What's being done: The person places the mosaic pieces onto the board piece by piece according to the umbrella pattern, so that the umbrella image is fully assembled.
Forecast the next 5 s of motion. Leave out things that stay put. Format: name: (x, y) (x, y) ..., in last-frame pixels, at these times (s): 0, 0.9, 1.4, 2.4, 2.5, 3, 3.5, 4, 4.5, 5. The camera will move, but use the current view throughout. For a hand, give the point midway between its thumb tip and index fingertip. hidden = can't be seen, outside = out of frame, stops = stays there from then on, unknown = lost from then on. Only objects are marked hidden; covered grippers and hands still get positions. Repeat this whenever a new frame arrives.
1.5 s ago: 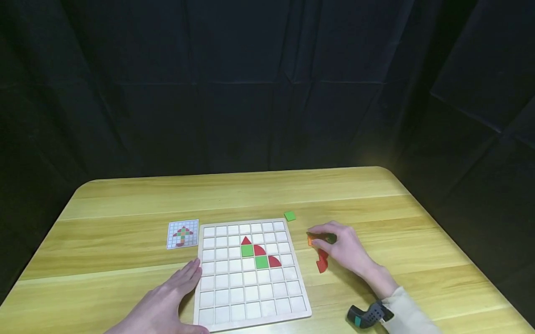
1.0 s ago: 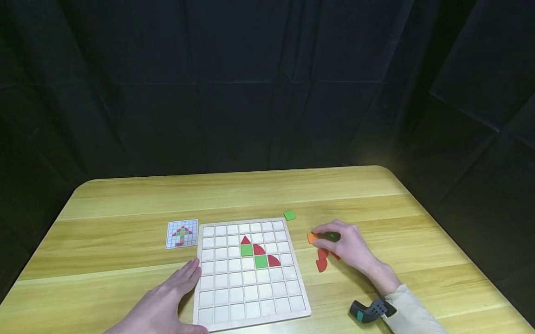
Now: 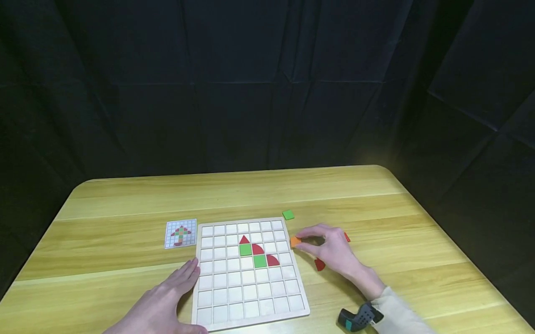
orange square tile: (295, 241) (255, 261) (247, 263) stops
red quarter-circle tile: (347, 238) (347, 238) (347, 238) (347, 238) (347, 238) (347, 238) (347, 238) (343, 237) (335, 232) (333, 229)
right hand: (304, 238) (265, 256) (259, 258) (258, 258) (258, 258) (287, 247) (347, 228) (351, 231) (341, 229) (339, 224)

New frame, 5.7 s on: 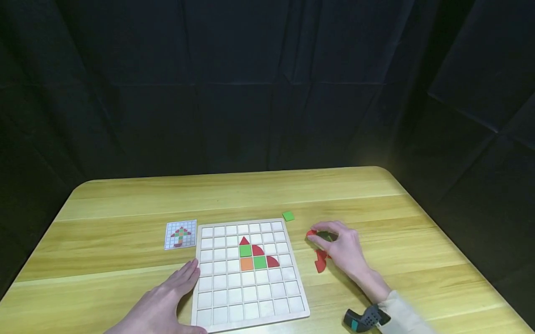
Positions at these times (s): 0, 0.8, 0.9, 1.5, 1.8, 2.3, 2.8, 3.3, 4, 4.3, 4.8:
red quarter-circle tile: (311, 234) (242, 255) (239, 255) (233, 253) stops
green square tile: (324, 235) (324, 235) (324, 235) (324, 235) (324, 235) (324, 235) (324, 235) (324, 236) (322, 233) (308, 233) (271, 248)
right hand: (318, 229) (252, 249) (248, 250) (243, 249) (242, 249) (260, 246) (315, 230) (330, 230) (330, 229) (317, 229) (282, 243)

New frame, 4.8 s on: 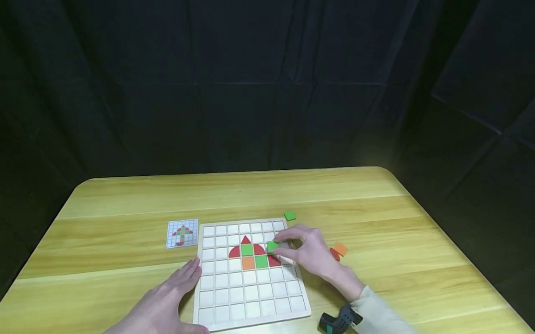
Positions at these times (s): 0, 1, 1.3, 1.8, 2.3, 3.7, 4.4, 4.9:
green square tile: (273, 247) (238, 264) stops
red quarter-circle tile: (323, 254) (323, 254) (323, 254) (323, 254) (323, 254) (316, 249) (306, 245) (298, 244)
right hand: (283, 242) (250, 260) (248, 261) (248, 259) (253, 258) (322, 245) (316, 239) (308, 240)

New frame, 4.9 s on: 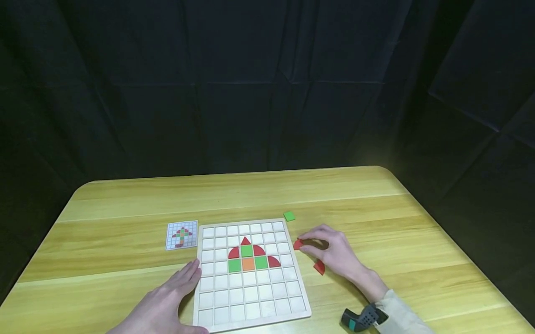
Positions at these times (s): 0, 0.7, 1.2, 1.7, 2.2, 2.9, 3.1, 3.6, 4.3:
red quarter-circle tile: (298, 244) (253, 262) (231, 268) (221, 268) stops
right hand: (308, 241) (267, 256) (245, 262) (236, 262) (236, 263) (253, 248) (271, 235) (301, 213) (303, 220)

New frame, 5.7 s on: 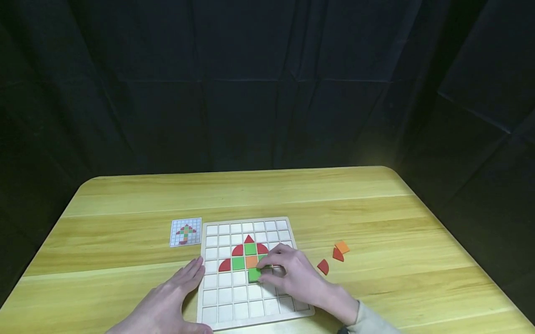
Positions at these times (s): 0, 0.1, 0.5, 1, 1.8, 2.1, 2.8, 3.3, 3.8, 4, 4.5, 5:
orange square tile: (342, 247) (342, 247) (342, 247) (342, 247) (342, 247) (342, 247) (341, 244) (339, 242) (318, 233) (307, 234) (281, 250) (263, 273)
right hand: (268, 270) (268, 271) (267, 272) (267, 271) (310, 254) (340, 242) (350, 240) (348, 240) (328, 231) (319, 233) (294, 247) (276, 270)

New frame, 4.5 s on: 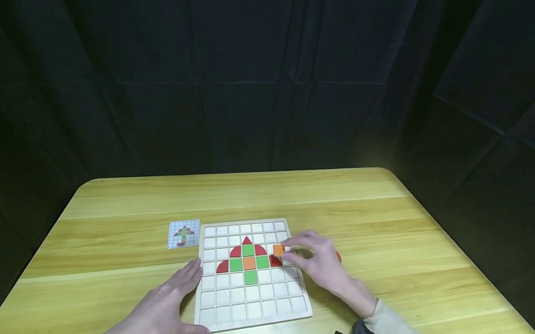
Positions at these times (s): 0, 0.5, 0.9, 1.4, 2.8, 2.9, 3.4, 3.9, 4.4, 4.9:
orange square tile: (278, 250) (261, 274) (253, 290) stops
red quarter-circle tile: (321, 267) (321, 267) (321, 267) (321, 267) (322, 265) (322, 264) (318, 262) (280, 277) (258, 303) (254, 308)
right hand: (292, 248) (274, 271) (266, 286) (266, 290) (327, 262) (327, 262) (322, 260) (286, 277) (263, 302) (260, 304)

